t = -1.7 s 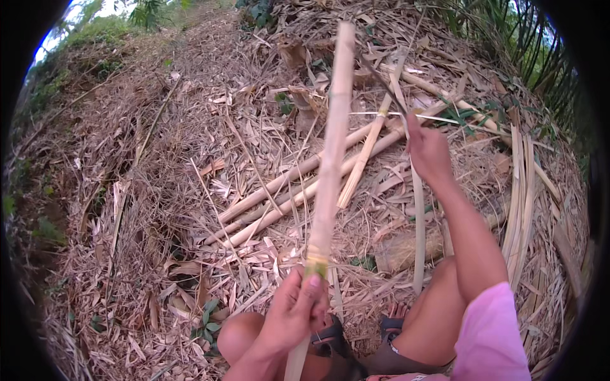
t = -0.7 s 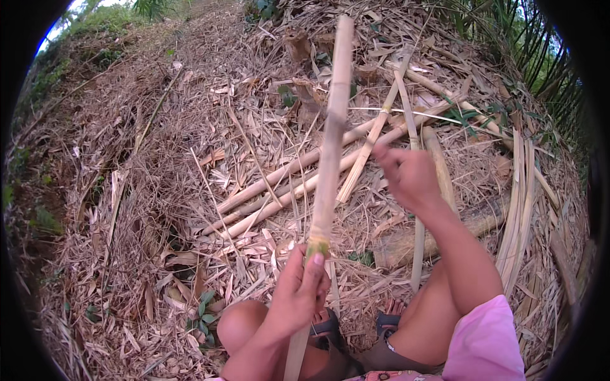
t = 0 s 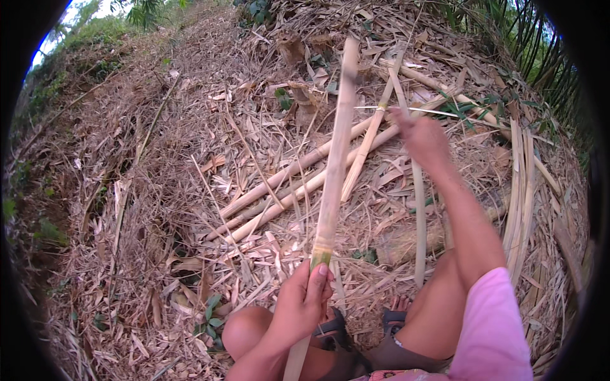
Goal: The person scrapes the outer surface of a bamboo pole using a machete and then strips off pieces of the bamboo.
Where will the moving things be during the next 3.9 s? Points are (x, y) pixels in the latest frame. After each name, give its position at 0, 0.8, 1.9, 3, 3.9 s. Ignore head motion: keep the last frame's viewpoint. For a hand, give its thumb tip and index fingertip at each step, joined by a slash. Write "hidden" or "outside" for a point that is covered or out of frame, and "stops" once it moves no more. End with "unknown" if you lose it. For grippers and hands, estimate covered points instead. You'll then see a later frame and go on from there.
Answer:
long split bamboo strip: (322, 251) (327, 246) (322, 236) (317, 239) (305, 241)
machete with red handle: (374, 97) (353, 124) (326, 180) (321, 195) (301, 229)
left hand: (321, 267)/(331, 277) (327, 260)/(331, 272) (322, 254)/(327, 267) (317, 251)/(327, 267) (300, 244)/(314, 239)
right hand: (392, 113)/(409, 146) (376, 146)/(394, 168) (352, 181)/(356, 192) (351, 200)/(358, 209) (329, 244)/(363, 225)

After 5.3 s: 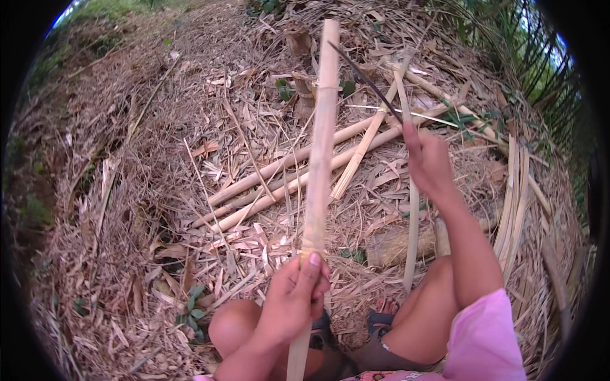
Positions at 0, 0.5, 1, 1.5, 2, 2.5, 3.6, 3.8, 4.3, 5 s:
long split bamboo strip: (313, 246) (319, 239) (315, 233) (324, 246) (331, 238) (326, 241) (320, 233) (321, 232) (315, 231) (326, 244)
machete with red handle: (381, 96) (308, 237) (326, 180) (314, 229) (306, 239) (325, 193) (303, 233) (312, 229) (304, 208) (386, 120)
left hand: (313, 254)/(326, 273) (318, 249)/(332, 269) (316, 242)/(332, 262) (328, 257)/(336, 276) (330, 248)/(339, 266) (332, 246)/(339, 261) (322, 247)/(330, 263) (328, 245)/(329, 260) (317, 243)/(327, 257) (328, 256)/(337, 262)
right hand: (397, 124)/(404, 157) (329, 251)/(373, 226) (354, 201)/(384, 201) (335, 237)/(377, 217) (327, 254)/(371, 234) (343, 212)/(381, 204) (324, 249)/(367, 232) (332, 239)/(367, 214) (327, 219)/(370, 212) (399, 149)/(409, 180)

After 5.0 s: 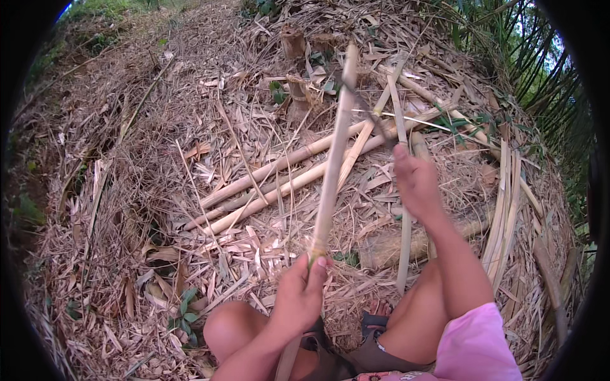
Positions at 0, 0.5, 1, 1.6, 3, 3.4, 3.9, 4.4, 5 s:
long split bamboo strip: (318, 248) (308, 233) (315, 227) (305, 234) (323, 257) (323, 268) (309, 266) (305, 225) (277, 213)
machete with red handle: (378, 124) (309, 205) (309, 228) (308, 213) (363, 162) (397, 133) (441, 145) (376, 132) (350, 149)
left hand: (321, 260)/(330, 266) (307, 244)/(312, 243) (316, 245)/(325, 250) (306, 243)/(317, 251) (323, 270)/(330, 281) (319, 279)/(326, 290) (308, 276)/(315, 287) (304, 234)/(301, 239) unknown
right hand: (392, 152)/(400, 184) (331, 219)/(364, 219) (326, 240)/(362, 214) (325, 221)/(356, 188) (376, 176)/(401, 158) (400, 139)/(414, 160) (443, 139)/(433, 164) (356, 135)/(357, 152) (333, 144)/(330, 153)

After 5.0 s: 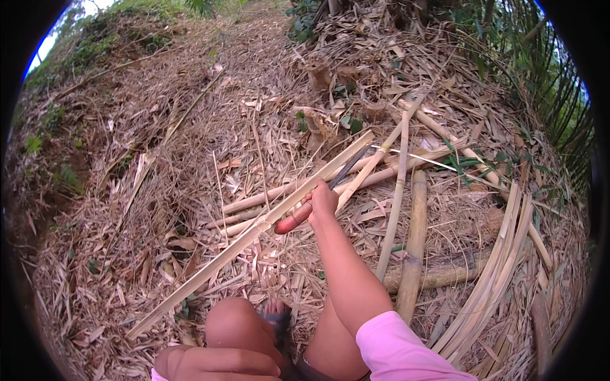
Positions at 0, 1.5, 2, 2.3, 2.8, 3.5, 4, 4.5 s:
long split bamboo strip: (264, 225) (201, 158) (226, 120) (239, 112) (233, 89) (243, 72) (249, 72) (245, 67)
machete with red handle: (334, 183) (321, 227) (364, 224) (353, 223) (343, 211) (304, 129) (305, 135) (307, 135)
right hand: (319, 178)/(315, 185) (309, 222)/(302, 224) (349, 232)/(345, 229) (339, 232)/(336, 227) (326, 220)/(331, 211) (302, 142)/(308, 157) (305, 140)/(307, 155) (306, 141)/(307, 160)

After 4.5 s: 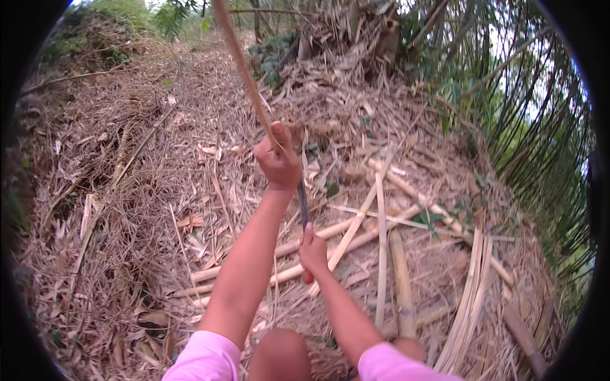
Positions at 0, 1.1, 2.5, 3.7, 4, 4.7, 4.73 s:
long split bamboo strip: (276, 145) (287, 153) (273, 153) (248, 157) (237, 161) (259, 153) (258, 153)
machete with red handle: (305, 214) (305, 218) (362, 166) (298, 216) (294, 204) (300, 221) (301, 223)
left hand: (277, 124)/(285, 150) (290, 129)/(295, 153) (271, 126)/(282, 152) (251, 139)/(264, 162) (233, 139)/(249, 165) (253, 137)/(273, 156) (253, 133)/(272, 152)
right hand: (307, 223)/(303, 240) (306, 224)/(308, 235) (357, 194)/(328, 213) (306, 229)/(298, 249) (293, 227)/(294, 236) (303, 228)/(304, 235) (303, 227)/(304, 235)

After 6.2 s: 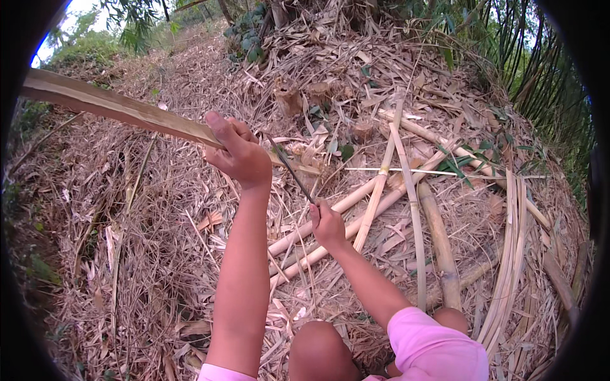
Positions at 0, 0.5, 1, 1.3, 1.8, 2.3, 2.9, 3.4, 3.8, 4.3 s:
long split bamboo strip: (227, 145) (224, 147) (229, 195) (224, 280) outside outside outside (199, 321) (260, 326) (270, 367)
machete with red handle: (303, 189) (319, 196) (316, 191) (319, 205) (354, 184) (309, 211) (351, 189) (337, 188) (340, 201) (327, 231)
left hand: (210, 112)/(236, 139) (204, 116)/(224, 143) (199, 173)/(225, 195) (135, 334)/(197, 303) unknown
right hand: (313, 205)/(318, 210) (323, 200)/(326, 208) (322, 203)/(328, 217) (325, 217)/(335, 228) (358, 198)/(363, 210) (330, 221)/(338, 216) (353, 197)/(354, 208) (332, 183)/(321, 201) (318, 183)/(315, 188) (294, 227)/(288, 227)

